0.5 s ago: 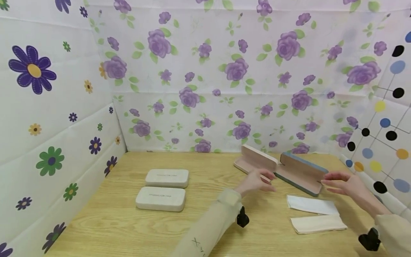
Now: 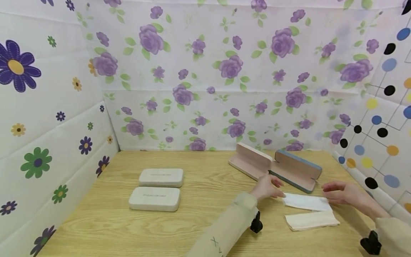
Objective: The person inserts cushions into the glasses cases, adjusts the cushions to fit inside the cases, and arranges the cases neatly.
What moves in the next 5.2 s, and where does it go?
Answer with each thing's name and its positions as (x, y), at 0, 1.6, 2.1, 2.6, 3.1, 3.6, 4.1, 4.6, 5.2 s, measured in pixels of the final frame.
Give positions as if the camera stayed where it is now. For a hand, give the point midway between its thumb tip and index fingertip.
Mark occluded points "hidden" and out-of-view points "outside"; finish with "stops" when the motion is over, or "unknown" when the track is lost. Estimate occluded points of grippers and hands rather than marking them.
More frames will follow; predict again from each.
white folded cloth: (307, 203) (299, 194) (276, 177) (257, 169) (251, 164) (249, 164) (249, 165) stops
left hand: (279, 189) (273, 183) (253, 166) (237, 159) (233, 155) (232, 155) (231, 156) stops
right hand: (316, 189) (312, 191) (289, 177) (270, 171) (262, 167) (260, 169) (260, 169) (261, 168) (263, 172)

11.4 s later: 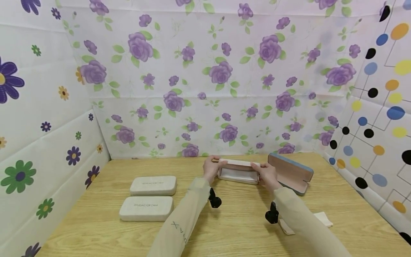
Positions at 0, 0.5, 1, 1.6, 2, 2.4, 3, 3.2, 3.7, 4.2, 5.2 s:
white glasses case: (239, 171) (239, 171) (239, 171) (239, 172) (239, 172) (238, 172) (236, 173) (232, 174) (219, 179) (211, 182) (204, 183)
left hand: (221, 159) (220, 160) (220, 160) (220, 162) (219, 163) (219, 167) (217, 170) (213, 171) (200, 176) (190, 180) (185, 178)
right hand: (251, 164) (251, 164) (252, 162) (251, 163) (252, 164) (250, 170) (250, 170) (246, 171) (234, 174) (224, 177) (223, 175)

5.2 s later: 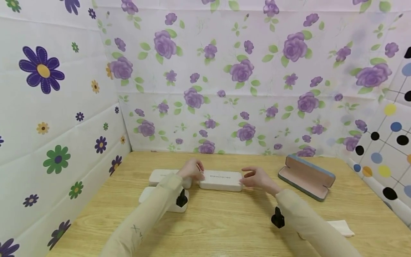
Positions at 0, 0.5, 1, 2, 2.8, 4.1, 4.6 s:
cream folded cloth: (340, 228) (340, 228) (340, 228) (330, 225) (326, 221) (304, 187) (305, 181)
left hand: (201, 173) (214, 162) (254, 171) (299, 216) (297, 217) (279, 177) (280, 172)
right hand: (238, 173) (255, 166) (284, 175) (334, 211) (336, 215) (319, 189) (318, 186)

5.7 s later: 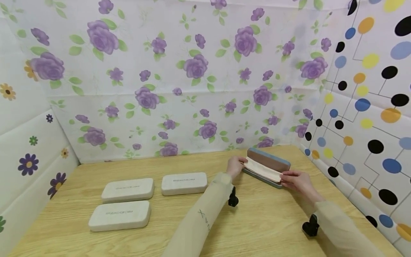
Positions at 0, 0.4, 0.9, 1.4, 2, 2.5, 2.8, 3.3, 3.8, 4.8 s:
left hand: (242, 163) (243, 162) (242, 163) (241, 161) (245, 153) (245, 153) (244, 154) (245, 156) (244, 156) (245, 160)
right hand: (276, 174) (276, 174) (280, 174) (282, 166) (283, 161) (283, 160) (282, 160) (282, 162) stops

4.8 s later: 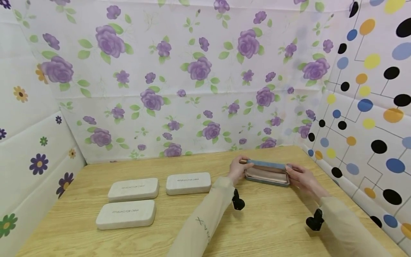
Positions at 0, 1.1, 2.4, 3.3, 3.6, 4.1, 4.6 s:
blue glasses case: (267, 173) (268, 175) (262, 188) (250, 196) (245, 198) (233, 201) hidden
left hand: (248, 160) (246, 169) (240, 184) (226, 193) (219, 196) (207, 200) unknown
right hand: (283, 165) (281, 173) (277, 184) (266, 190) (260, 191) (248, 194) unknown

